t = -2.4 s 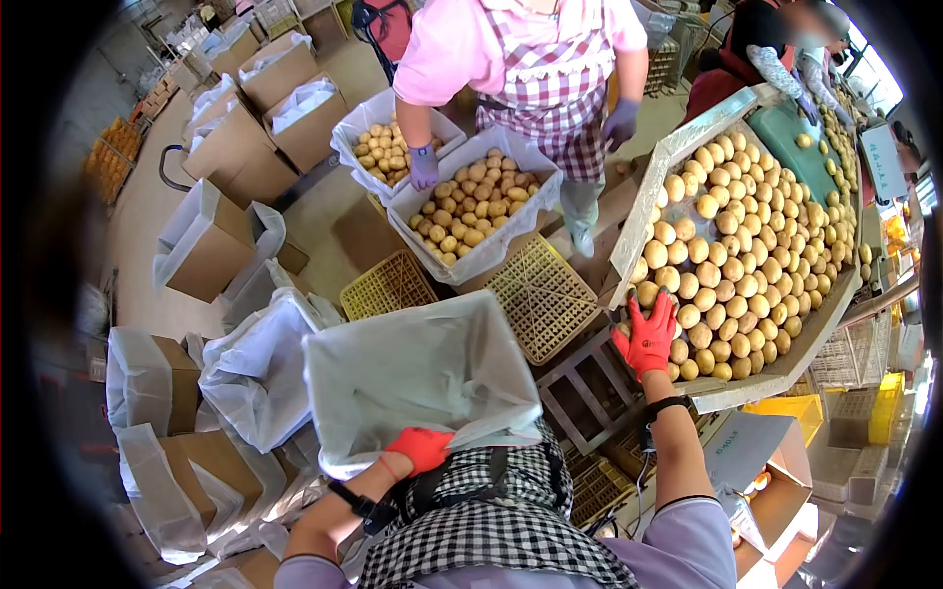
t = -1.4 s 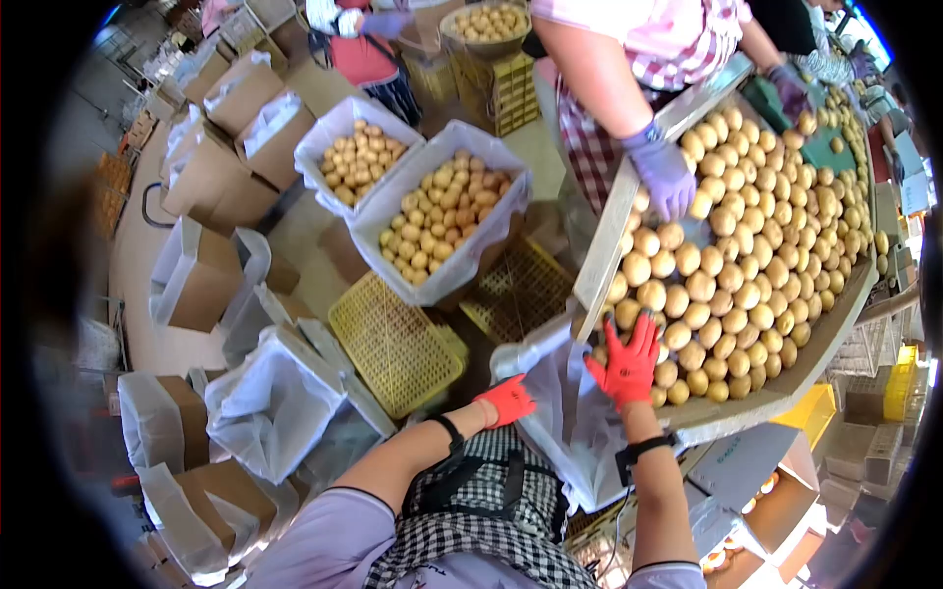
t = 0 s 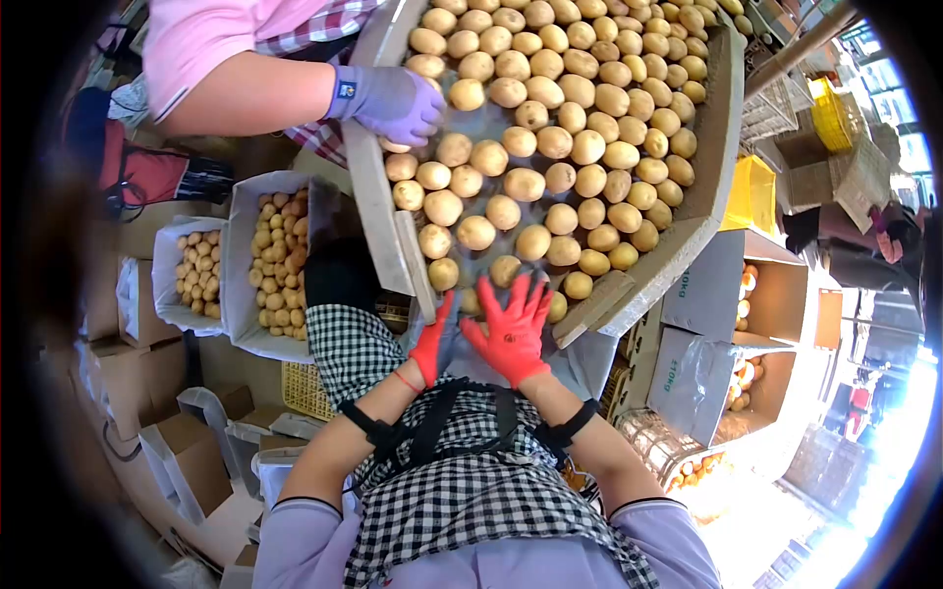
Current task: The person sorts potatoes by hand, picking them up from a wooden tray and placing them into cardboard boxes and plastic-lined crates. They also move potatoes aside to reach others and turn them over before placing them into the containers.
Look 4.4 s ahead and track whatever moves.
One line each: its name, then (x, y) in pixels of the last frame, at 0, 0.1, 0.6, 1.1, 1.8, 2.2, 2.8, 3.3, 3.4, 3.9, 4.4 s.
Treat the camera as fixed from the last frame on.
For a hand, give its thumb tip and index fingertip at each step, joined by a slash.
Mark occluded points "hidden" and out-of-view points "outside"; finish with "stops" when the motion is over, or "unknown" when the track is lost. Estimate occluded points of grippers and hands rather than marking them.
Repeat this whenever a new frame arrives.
left hand: (462, 294)/(472, 290) (453, 289)/(469, 287) (447, 277)/(473, 287) (452, 283)/(467, 281) (449, 272)/(477, 265) (447, 273)/(497, 269) (451, 294)/(464, 288) (440, 290)/(459, 281) (445, 287)/(463, 281) (454, 283)/(471, 275) (458, 294)/(465, 285)
right hand: (467, 320)/(486, 273) (505, 248)/(541, 210) (501, 219)/(542, 179) (506, 262)/(541, 229) (496, 242)/(518, 210) (419, 191)/(418, 168) (583, 225)/(620, 185) (494, 291)/(535, 245) (508, 256)/(552, 218) (511, 265)/(557, 229) (552, 188)/(595, 165)

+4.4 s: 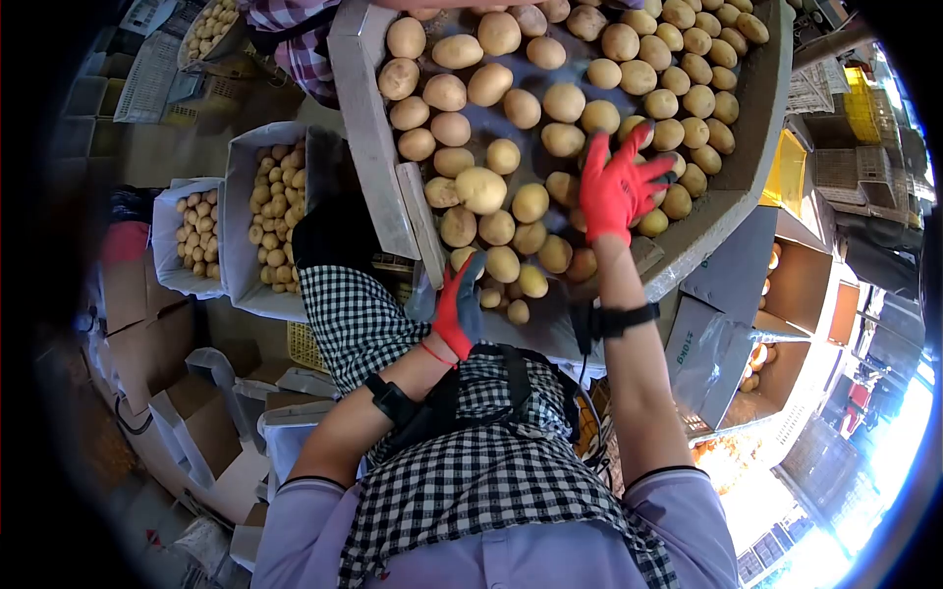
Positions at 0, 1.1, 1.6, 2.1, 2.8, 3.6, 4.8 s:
left hand: (464, 254)/(471, 242) (470, 240)/(511, 235) (533, 289)/(526, 242) (461, 261)/(480, 245) (472, 259)/(479, 245) (450, 233)/(499, 223) (452, 237)/(490, 244)
right hand: (574, 142)/(624, 121) (493, 247)/(498, 206) (628, 190)/(658, 159) (511, 215)/(550, 175) (519, 222)/(576, 187) (467, 253)/(460, 228) (597, 138)/(648, 124)

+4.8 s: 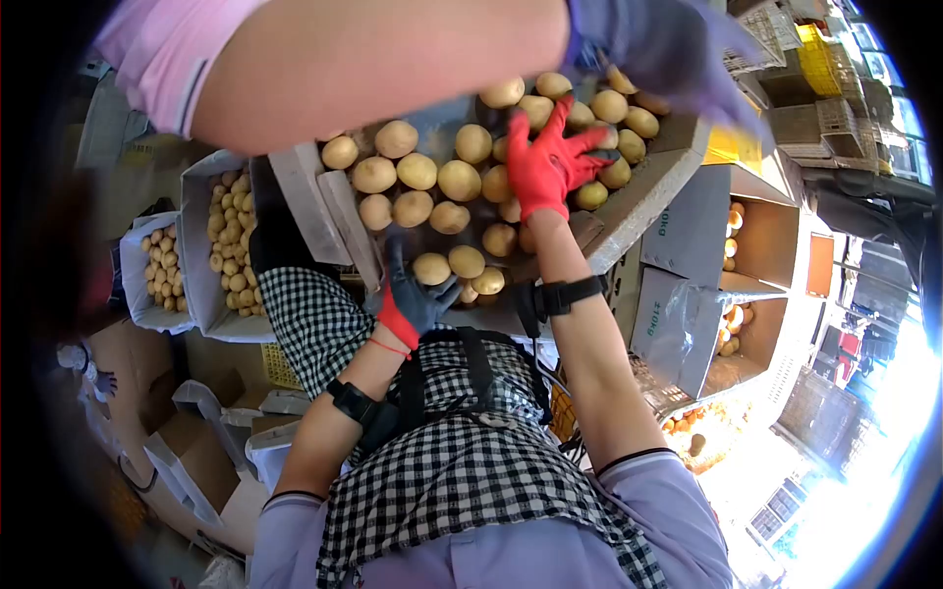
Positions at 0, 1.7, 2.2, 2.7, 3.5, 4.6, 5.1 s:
left hand: (388, 236)/(431, 239) (447, 279)/(447, 255) (419, 256)/(421, 239) (418, 256)/(427, 241) (393, 244)/(434, 229) (414, 243)/(446, 216) (422, 250)/(437, 238)
right hand: (519, 115)/(572, 94) (501, 203)/(540, 153) (458, 206)/(510, 160) (447, 208)/(497, 164) (431, 227)/(440, 180) (476, 210)/(471, 167) (490, 209)/(531, 170)

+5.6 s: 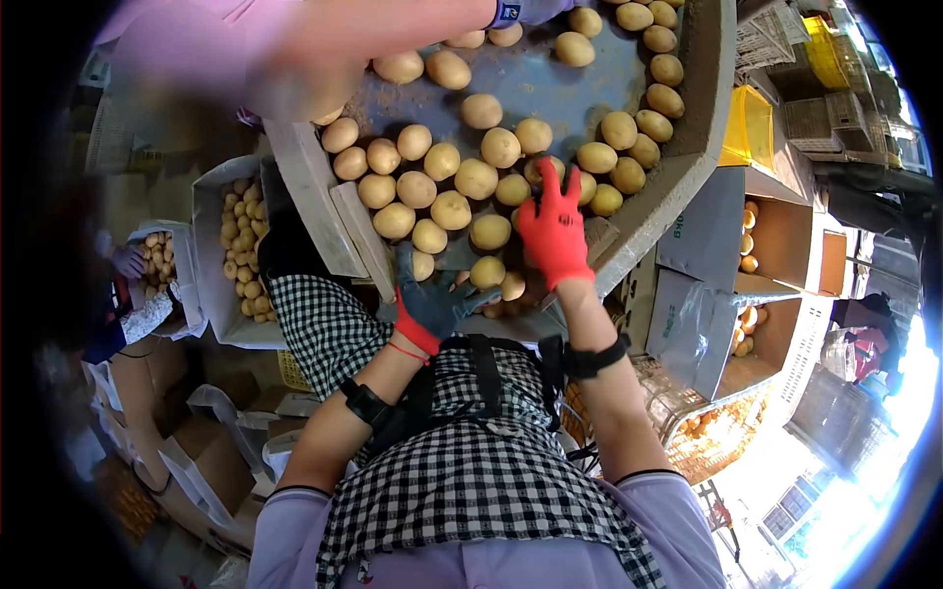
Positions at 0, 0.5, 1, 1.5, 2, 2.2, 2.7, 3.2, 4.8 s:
large round yellow potato: (545, 172) (552, 182) (539, 253) (817, 348) hidden hidden hidden hidden hidden
left hand: (403, 242)/(451, 239) (408, 234)/(456, 222) (501, 270)/(471, 216) (424, 233)/(470, 217) (427, 249)/(456, 228) (440, 252)/(451, 238) (393, 234)/(435, 219) (392, 236)/(456, 225) (470, 280)/(459, 212)
right hand: (519, 200)/(550, 158) (579, 194)/(561, 140) (563, 242)/(533, 211) (821, 367)/(817, 341) (453, 241)/(477, 186) (467, 211)/(516, 156) (441, 270)/(473, 210) (459, 214)/(447, 176) (822, 95)/(847, 88)

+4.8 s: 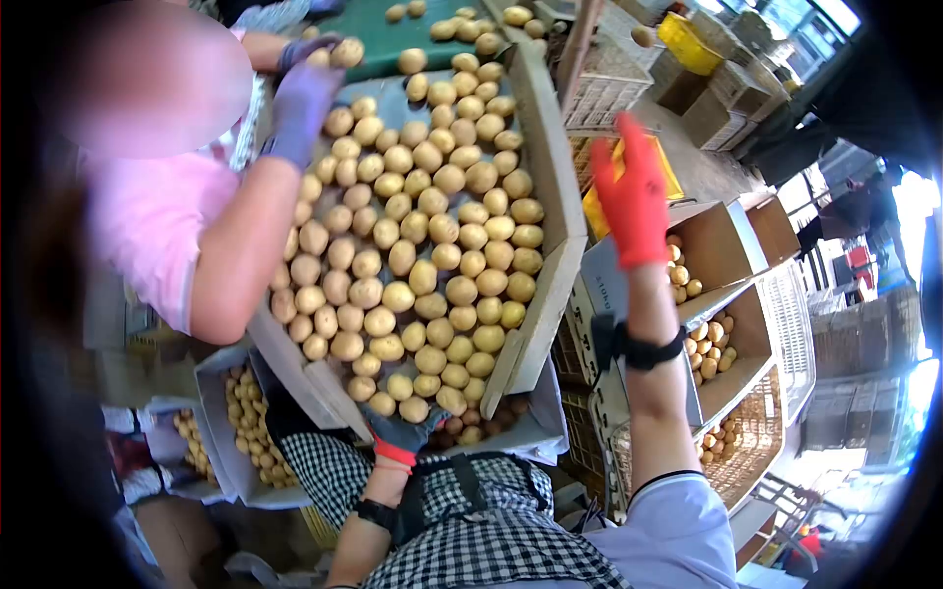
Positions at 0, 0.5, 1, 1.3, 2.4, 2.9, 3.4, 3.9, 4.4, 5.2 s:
left hand: (409, 408)/(397, 364) (381, 404)/(401, 395) (386, 404)/(392, 391) (363, 397)/(401, 383) (375, 386)/(408, 370) (375, 381)/(416, 366) (397, 382)/(431, 377) (365, 397)/(397, 386) (363, 391)/(386, 378) (357, 395)/(408, 375)
right hand: (597, 143)/(617, 113) (409, 364)/(427, 319) (401, 359)/(423, 316) (399, 380)/(413, 338) (374, 354)/(368, 325) (599, 378)/(614, 351) (688, 409)/(715, 406) (406, 396)/(413, 351) (397, 392)/(404, 349) (311, 325)/(314, 311)

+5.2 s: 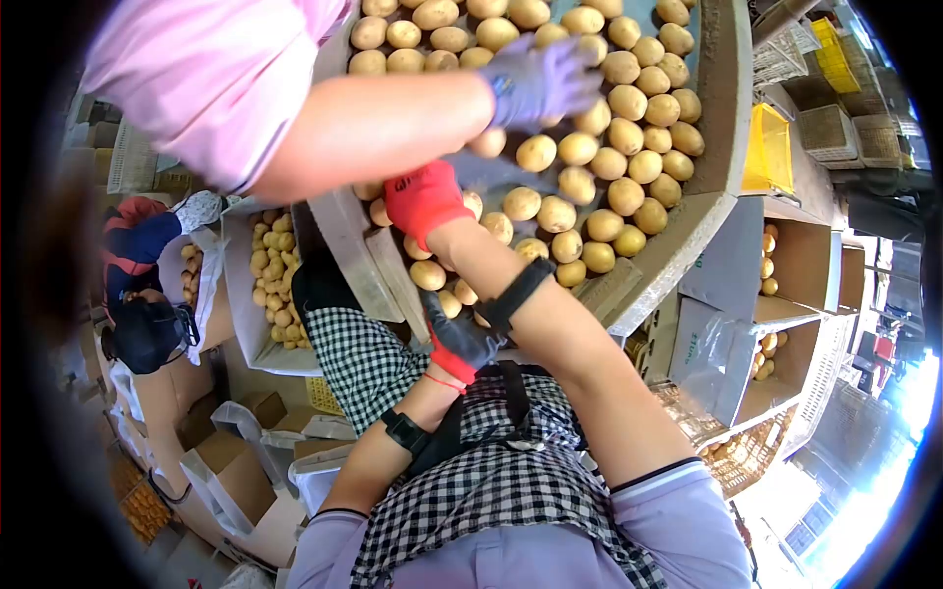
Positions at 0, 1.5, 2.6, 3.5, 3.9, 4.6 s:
left hand: (423, 281)/(489, 270) (454, 303)/(462, 292) (428, 295)/(475, 272) (425, 288)/(477, 273) (457, 310)/(467, 296) (440, 294)/(470, 276)
right hand: (388, 183)/(394, 165) (478, 250)/(481, 205) (572, 273)/(570, 235) (700, 342)/(719, 323) (470, 318)/(471, 275) (500, 265)/(513, 224)

